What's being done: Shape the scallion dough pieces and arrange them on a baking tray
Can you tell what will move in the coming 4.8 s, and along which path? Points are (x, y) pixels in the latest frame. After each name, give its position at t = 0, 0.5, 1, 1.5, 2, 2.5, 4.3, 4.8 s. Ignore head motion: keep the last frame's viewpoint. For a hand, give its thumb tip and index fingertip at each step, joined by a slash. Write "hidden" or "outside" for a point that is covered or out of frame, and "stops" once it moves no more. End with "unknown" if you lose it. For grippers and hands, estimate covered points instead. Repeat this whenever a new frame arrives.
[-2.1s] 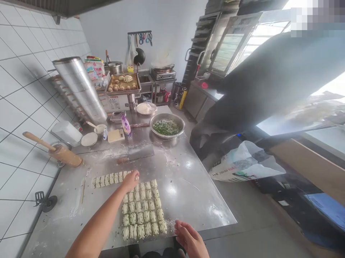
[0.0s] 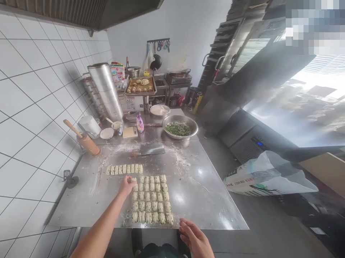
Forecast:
scallion dough piece: (143, 199) (138, 181) stops
scallion dough piece: (141, 168) (141, 168) (144, 166) (158, 226) outside (163, 234) (163, 172) (163, 172)

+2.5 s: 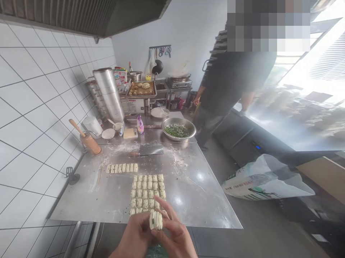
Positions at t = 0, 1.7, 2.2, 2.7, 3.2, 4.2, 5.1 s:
scallion dough piece: (156, 220) (161, 171) stops
scallion dough piece: (136, 168) (136, 165) (141, 166) (141, 181) (151, 182) (155, 166) (156, 170)
left hand: (165, 225)/(166, 232) (145, 163)/(143, 162) (145, 166)/(143, 168) (133, 186)/(143, 172) (152, 178)/(156, 179) (159, 167)/(156, 167) (138, 166)/(138, 164)
right hand: (153, 228)/(150, 230) (218, 204)/(213, 207) (161, 188)/(161, 190) (141, 182)/(137, 188) (150, 188)/(146, 190) (183, 180)/(179, 184) (190, 197)/(186, 201)

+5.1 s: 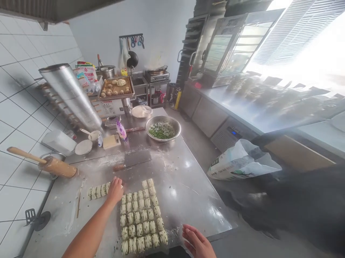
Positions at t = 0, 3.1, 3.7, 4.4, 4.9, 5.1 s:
scallion dough piece: (113, 186) (139, 187) stops
scallion dough piece: (108, 188) hidden (138, 254) outside outside outside
right hand: (187, 225)/(183, 227) (180, 218)/(175, 220) outside outside outside outside

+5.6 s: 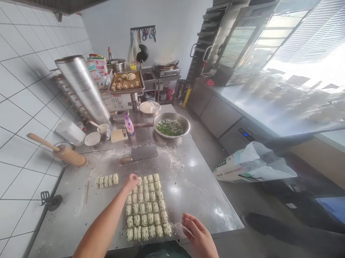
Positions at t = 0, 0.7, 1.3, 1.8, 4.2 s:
scallion dough piece: (115, 178) (122, 198) (140, 253) outside (133, 183)
scallion dough piece: (111, 180) (111, 180) (111, 180) (111, 180) (140, 226)
right hand: (186, 215)/(183, 216) (182, 217)/(180, 218) outside outside (135, 245)/(134, 239)

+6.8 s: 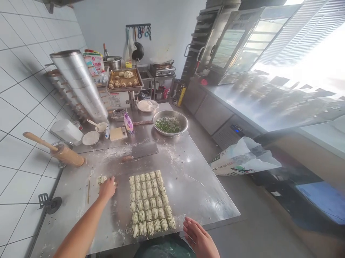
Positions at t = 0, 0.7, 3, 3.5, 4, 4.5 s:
scallion dough piece: (109, 179) (156, 229) (157, 167) stops
scallion dough piece: (104, 179) (104, 179) (107, 174) (137, 202) (154, 253) (161, 231)
left hand: (114, 185)/(115, 181) (145, 238)/(160, 221) (113, 175)/(111, 173) (135, 196)/(134, 195) (141, 243)/(156, 227) (169, 238)/(167, 244)

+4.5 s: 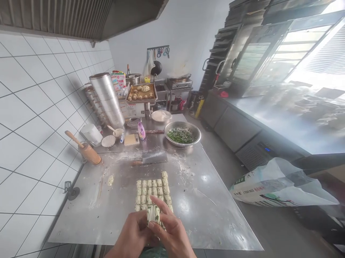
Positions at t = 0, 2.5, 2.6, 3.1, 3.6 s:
scallion dough piece: (154, 216) (158, 175) stops
scallion dough piece: (111, 180) (133, 184) (141, 194) (143, 223) (153, 214)
left hand: (160, 223)/(158, 231) (133, 184)/(132, 185) (141, 189)/(140, 193) (138, 220)/(149, 207) (162, 229)/(165, 229)
right hand: (152, 221)/(147, 225) (154, 209)/(156, 203) (146, 213)/(147, 200) (145, 231)/(140, 232) (153, 219)/(152, 228)

